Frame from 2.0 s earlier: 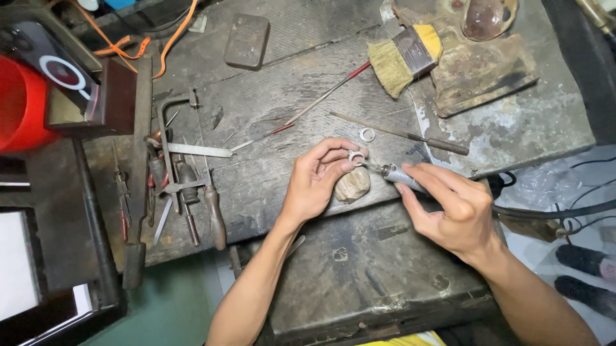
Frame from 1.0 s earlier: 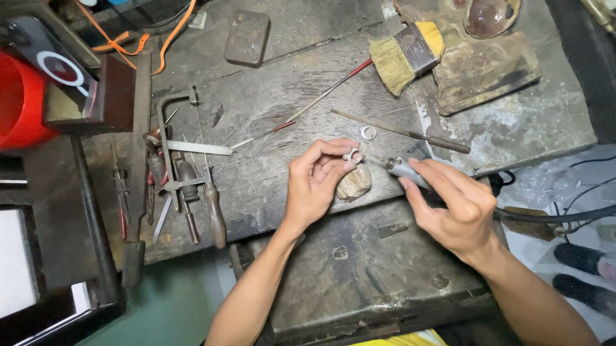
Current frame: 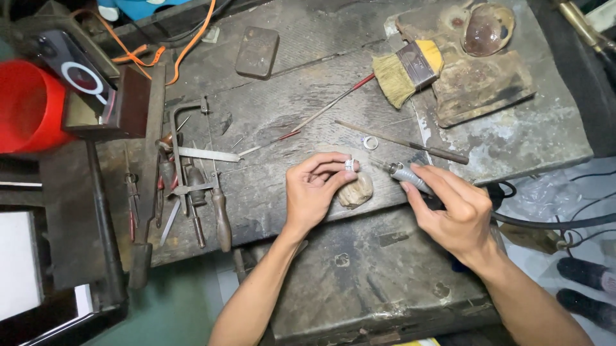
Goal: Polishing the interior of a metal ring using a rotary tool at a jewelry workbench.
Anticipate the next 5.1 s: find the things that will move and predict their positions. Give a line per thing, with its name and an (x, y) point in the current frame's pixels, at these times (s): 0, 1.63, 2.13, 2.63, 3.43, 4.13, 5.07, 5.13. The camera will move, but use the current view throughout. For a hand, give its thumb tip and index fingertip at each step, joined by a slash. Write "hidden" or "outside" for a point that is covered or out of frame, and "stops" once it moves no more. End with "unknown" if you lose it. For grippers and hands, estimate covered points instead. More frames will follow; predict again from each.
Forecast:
silver metal ring: (349, 164) (322, 152) (322, 152) (322, 152) (338, 147) (344, 153) (341, 150) (340, 147)

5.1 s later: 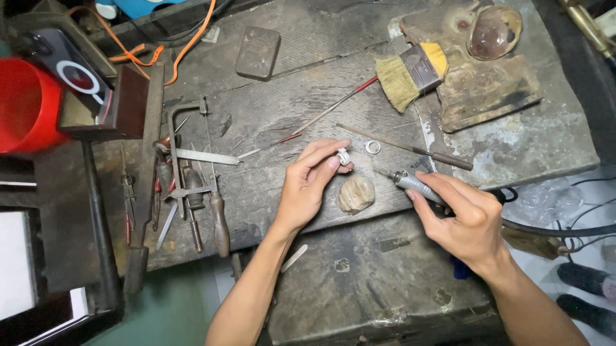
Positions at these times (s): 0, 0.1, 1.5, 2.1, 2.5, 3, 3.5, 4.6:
silver metal ring: (344, 157) (343, 154) hidden hidden (311, 151) stops
silver metal ring: (372, 147) (372, 147) (372, 147) (370, 152) (371, 166) (345, 139) (362, 158) (362, 162)
gray rotary tool handpiece: (415, 185) (415, 184) (422, 185) (433, 178) (435, 177) (431, 179) (414, 176) (402, 181)
left hand: (337, 160)/(345, 142) (338, 160)/(344, 141) (345, 155)/(350, 139) (365, 151)/(372, 144) (376, 172)/(375, 158) (352, 145)/(351, 134) (364, 171)/(360, 140) (363, 172)/(362, 150)
right hand: (414, 188)/(417, 178) (414, 188)/(417, 178) (418, 189)/(422, 181) (430, 182)/(435, 171) (430, 180)/(437, 169) (428, 181)/(431, 170) (413, 184)/(413, 168) (403, 187)/(399, 177)

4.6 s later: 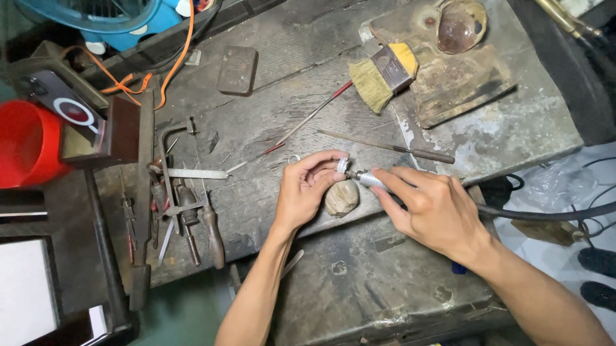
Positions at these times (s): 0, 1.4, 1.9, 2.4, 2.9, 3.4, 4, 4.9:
silver metal ring: (343, 165) (333, 157) (342, 165) (342, 167) (341, 166) (342, 167) (338, 166) (336, 162)
gray rotary tool handpiece: (377, 181) (387, 176) (378, 176) (376, 182) (378, 177) (380, 180) (391, 176) (387, 177)
right hand: (378, 187)/(374, 177) (388, 184)/(386, 175) (379, 184)/(375, 175) (377, 187)/(374, 178) (378, 184)/(376, 175) (380, 185)/(377, 177) (392, 183)/(390, 174) (389, 183)/(385, 174)

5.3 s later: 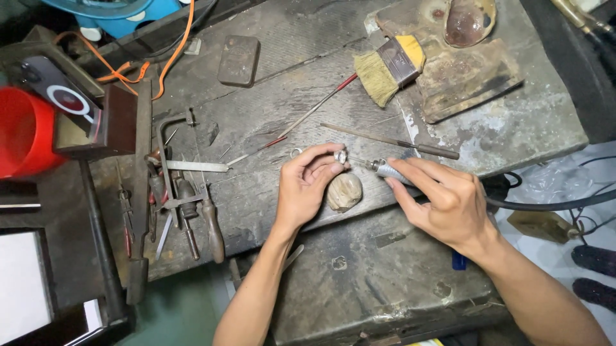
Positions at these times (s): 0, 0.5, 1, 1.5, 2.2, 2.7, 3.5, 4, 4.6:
left hand: (340, 165)/(339, 146) (338, 163)/(333, 157) (344, 169)/(332, 155) (339, 166)/(341, 146) (340, 171)/(341, 156) (342, 171)/(341, 157) (342, 170)/(341, 155) (340, 167)/(345, 146) (341, 164)/(351, 146)
right hand: (393, 177)/(392, 169) (390, 171)/(386, 156) (390, 173)/(387, 160) (389, 174)/(385, 164) (387, 176)/(383, 166) (387, 175)/(382, 165) (385, 177)/(382, 168) (391, 170)/(387, 161) (388, 171)/(384, 162)

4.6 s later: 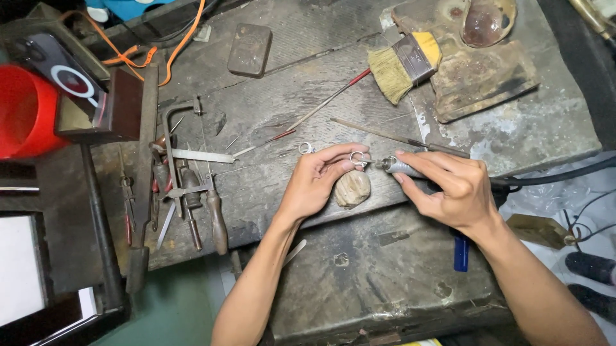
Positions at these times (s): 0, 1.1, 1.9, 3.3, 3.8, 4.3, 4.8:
silver metal ring: (357, 159) (359, 160) (355, 158) (345, 154) (349, 153) (350, 161) (350, 163)
left hand: (352, 160)/(363, 142) (353, 161)/(366, 144) (355, 166)/(356, 146) (356, 161)/(348, 140) (360, 163)/(349, 136) (362, 170)/(350, 153) (361, 170)/(351, 153)

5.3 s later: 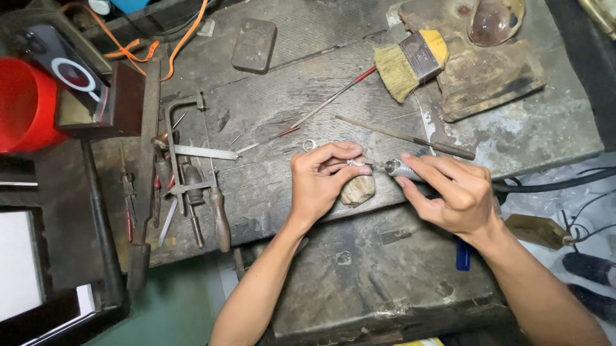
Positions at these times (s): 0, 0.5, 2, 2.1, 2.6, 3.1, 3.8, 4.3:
silver metal ring: (355, 161) (354, 162) (364, 158) (364, 158) (363, 158) (360, 155) (365, 151) (365, 157)
left hand: (366, 169)/(357, 152) (367, 169)/(360, 150) (368, 166)/(371, 149) (368, 166)/(371, 149) (366, 165)/(368, 149) (363, 162)/(365, 148) (362, 162)/(362, 140) (362, 162)/(367, 142)
right hand: (402, 171)/(401, 161) (403, 172)/(403, 161) (408, 167)/(408, 157) (407, 169)/(408, 158) (410, 167)/(413, 156) (411, 166)/(417, 153) (409, 166)/(413, 155) (409, 169)/(410, 157)

